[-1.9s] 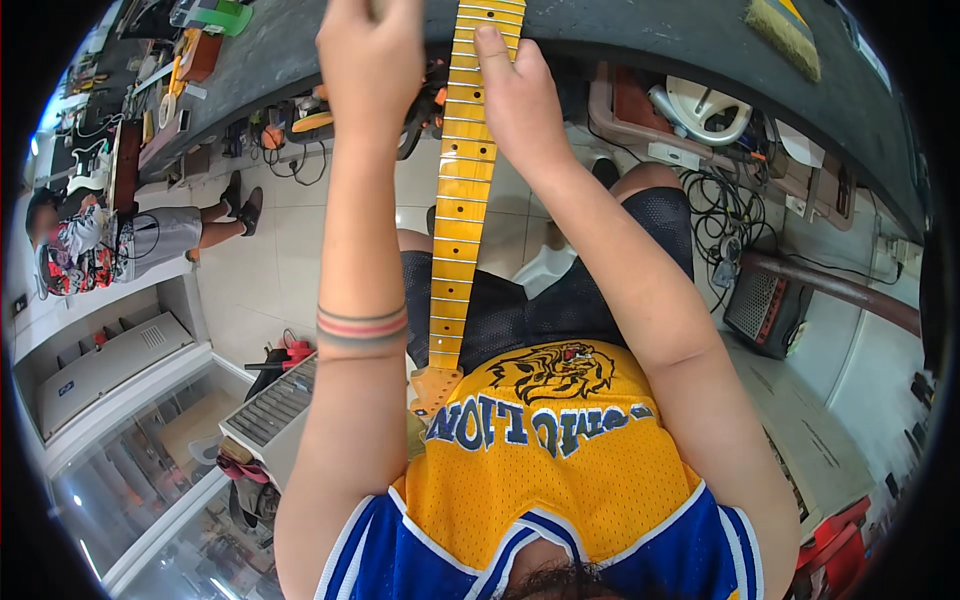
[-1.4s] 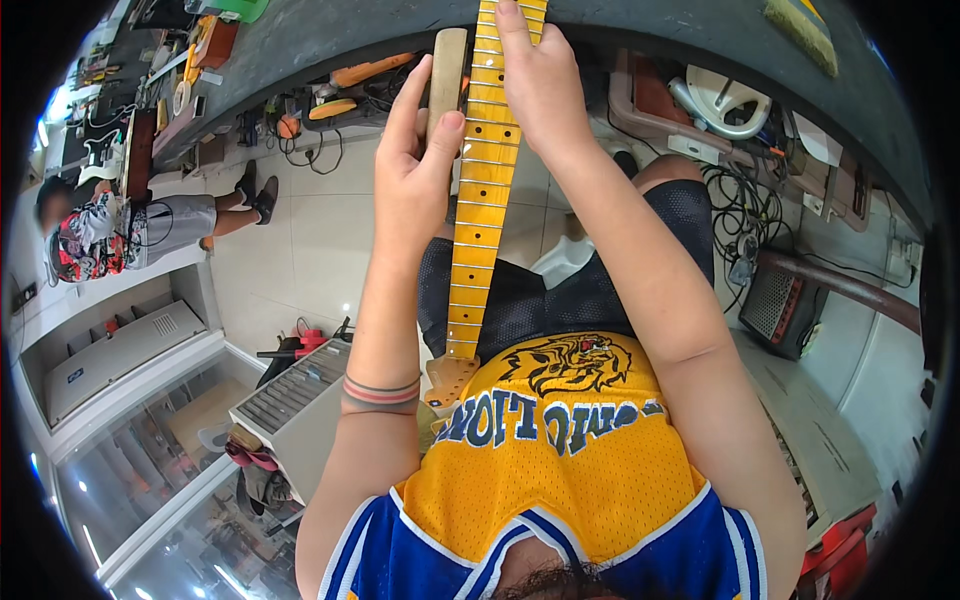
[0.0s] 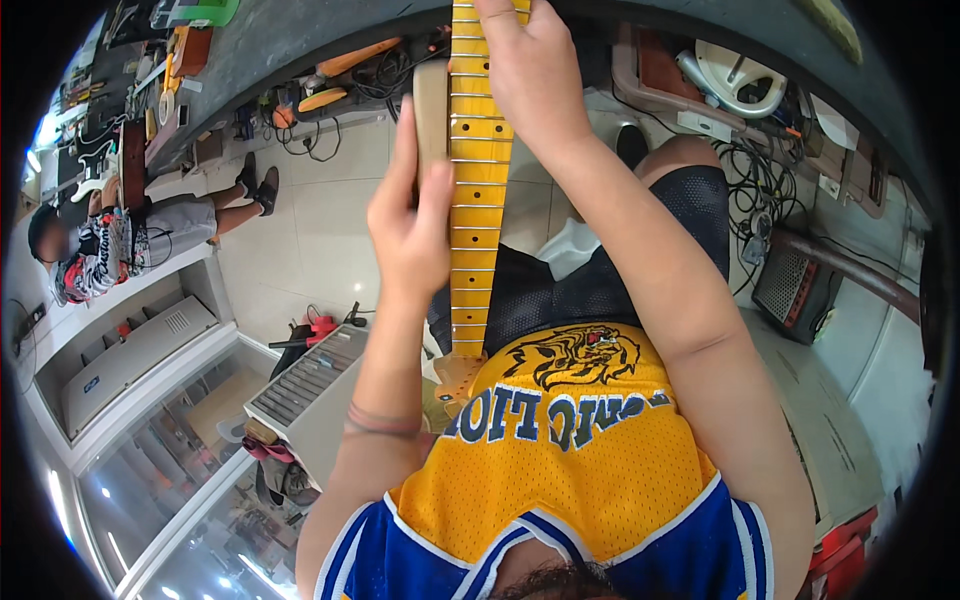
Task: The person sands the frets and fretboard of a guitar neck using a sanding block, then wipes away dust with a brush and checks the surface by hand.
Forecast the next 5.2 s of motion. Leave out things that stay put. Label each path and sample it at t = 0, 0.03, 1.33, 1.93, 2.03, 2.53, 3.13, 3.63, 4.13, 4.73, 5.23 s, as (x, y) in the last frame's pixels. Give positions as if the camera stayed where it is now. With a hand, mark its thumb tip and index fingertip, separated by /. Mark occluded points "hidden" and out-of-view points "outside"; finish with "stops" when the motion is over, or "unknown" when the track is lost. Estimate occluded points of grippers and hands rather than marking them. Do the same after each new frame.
wooden sanding block: (430, 127) (430, 143) (412, 8) (423, 5) (425, 4) outside (428, 34) (432, 14) outside (428, 67) (428, 58)
left hand: (442, 118)/(409, 64) (438, 147)/(403, 90) (432, 4)/outside outside (440, 18)/outside (445, 0)/outside (442, 59)/(408, 8) (441, 37)/outside (440, 22)/outside (443, 79)/(405, 26) (441, 70)/(410, 19)

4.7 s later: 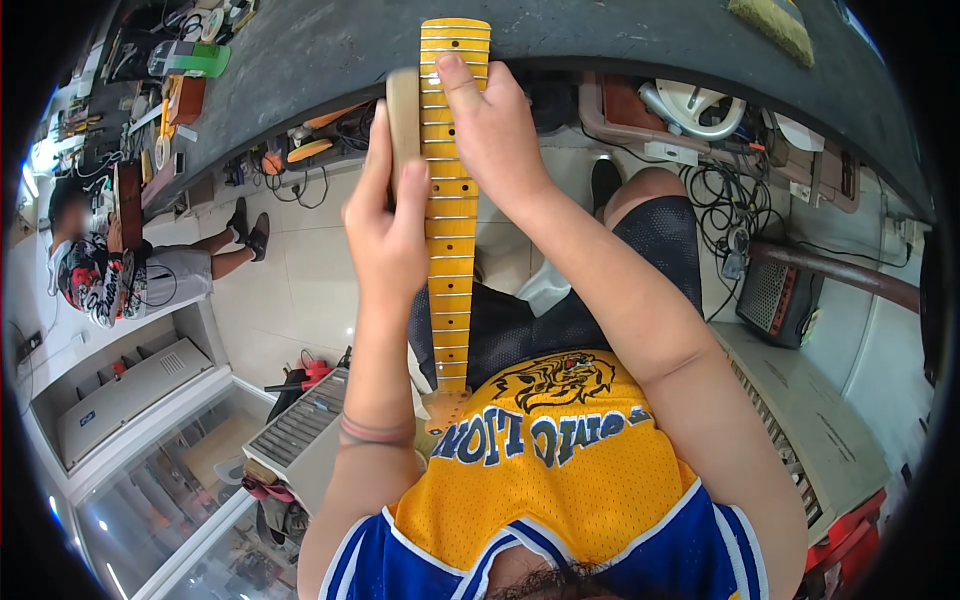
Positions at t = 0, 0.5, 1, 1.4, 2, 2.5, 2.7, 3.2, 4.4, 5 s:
wooden sanding block: (403, 132) (403, 123) (404, 116) (388, 27) (411, 78) (404, 85) (399, 79) (394, 83) hidden (395, 85)
left hand: (417, 143)/(383, 93) (415, 136)/(387, 86) (419, 135)/(384, 83) (406, 28)/outside (417, 111)/(384, 60) (411, 108)/(381, 62) (411, 101)/(383, 53) (411, 103)/(382, 56) (409, 31)/outside (415, 84)/(385, 37)

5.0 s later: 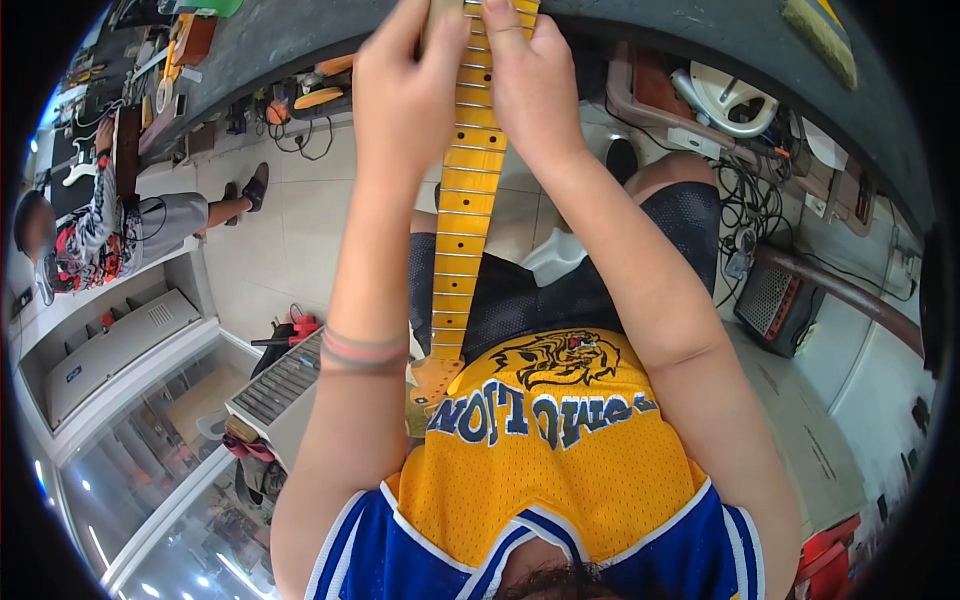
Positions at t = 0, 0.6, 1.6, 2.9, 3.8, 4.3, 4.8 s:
yellow maple guitar neck: (465, 201) (471, 201) (463, 201) (505, 208) (508, 218) (520, 224) (513, 214)
wooden sanding block: (441, 18) (447, 43) hidden (334, 3) stops
yellow-handled paintbrush: hidden hidden hidden (804, 9) outside outside (423, 166)
left hand: (460, 23)/outside (456, 82)/(427, 27) outside (486, 300)/(482, 261) (490, 309)/(491, 281) (502, 311)/(502, 283) (499, 307)/(499, 283)

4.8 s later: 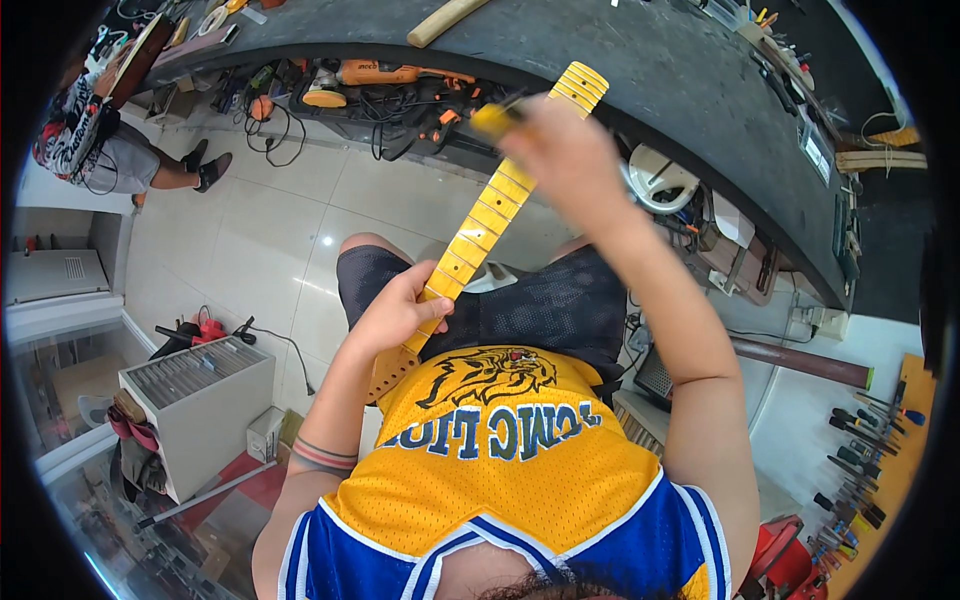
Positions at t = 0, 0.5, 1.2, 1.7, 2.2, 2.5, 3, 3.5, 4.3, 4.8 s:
yellow maple guitar neck: (485, 223) (487, 230) (494, 226) (493, 227) (497, 227) (490, 222) (510, 218) (539, 226) (542, 234) (541, 237)
yellow-handled paintbrush: (507, 120) (656, 118) (581, 146) (585, 155) (642, 117) (753, 152) stops
left hand: (454, 299)/(455, 282) (459, 300)/(458, 281) (462, 299)/(460, 272) (461, 300)/(457, 273) (458, 297)/(448, 271) (448, 290)/(438, 265) (441, 296)/(442, 272) (393, 275)/(401, 248) (333, 261)/(350, 226) (325, 262)/(339, 222)
right hand: (510, 141)/(526, 106) (640, 121)/(670, 105) (572, 162)/(592, 126) (583, 171)/(602, 143) (649, 121)/(663, 104) (765, 139)/(765, 141) (698, 165)/(709, 130) (694, 227)/(710, 174) (698, 240)/(724, 190) (701, 252)/(731, 196)

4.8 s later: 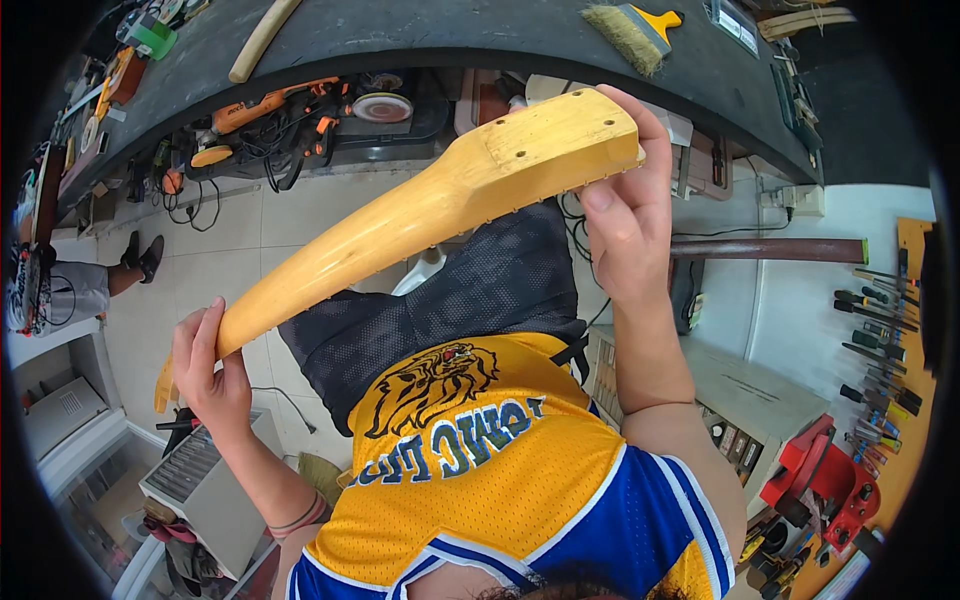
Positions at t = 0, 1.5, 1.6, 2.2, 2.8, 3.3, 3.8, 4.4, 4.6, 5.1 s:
yellow maple guitar neck: (384, 234) (359, 246) (359, 245) (354, 255) (354, 261) (324, 242) (330, 243) (342, 258) (344, 255) (397, 229)
left hand: (228, 333)/(217, 295) (215, 327)/(203, 300) (218, 325)/(204, 299) (253, 337)/(246, 290) (263, 346)/(247, 299) (237, 308)/(211, 280) (239, 313)/(209, 278) (239, 331)/(205, 294) (242, 330)/(205, 294) (305, 244)/(308, 191)
right hand: (587, 175)/(612, 87) (570, 189)/(571, 106) (571, 186)/(572, 105) (611, 123)/(584, 112) (626, 125)/(593, 117) (633, 125)/(606, 91) (647, 126)/(616, 94) (660, 125)/(620, 111) (657, 124)/(618, 108) (580, 249)/(573, 248)

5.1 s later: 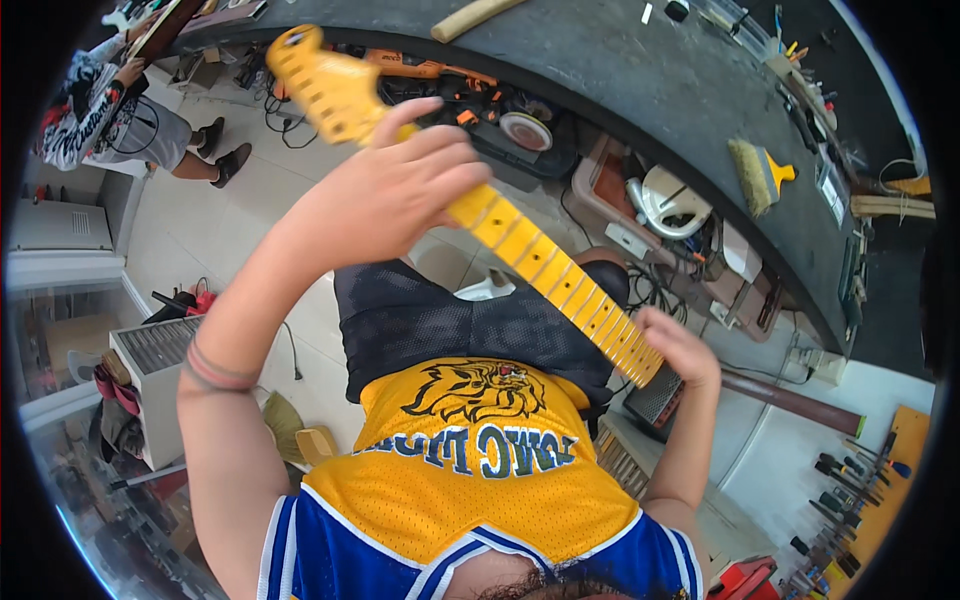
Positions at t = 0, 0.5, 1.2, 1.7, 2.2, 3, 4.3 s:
yellow maple guitar neck: (521, 243) (618, 170) (555, 88) (551, 83) (540, 105) (578, 54) (622, 5)
wooden sanding block: (477, 13) (477, 13) (432, 130) (456, 198) (472, 194) (502, 106) (610, 42)
left hand: (448, 214)/(481, 172) (587, 72)/(621, 31) (421, 109)/(442, 99) (474, 194)/(459, 150) (497, 207)/(476, 154) (535, 130)/(514, 102) (604, 78)/(580, 51)
right hand: (647, 330)/(636, 327) (596, 285)/(596, 272) (519, 181)/(521, 183) (544, 91)/(540, 98) (552, 70)/(531, 91) outside/(592, 20) outside

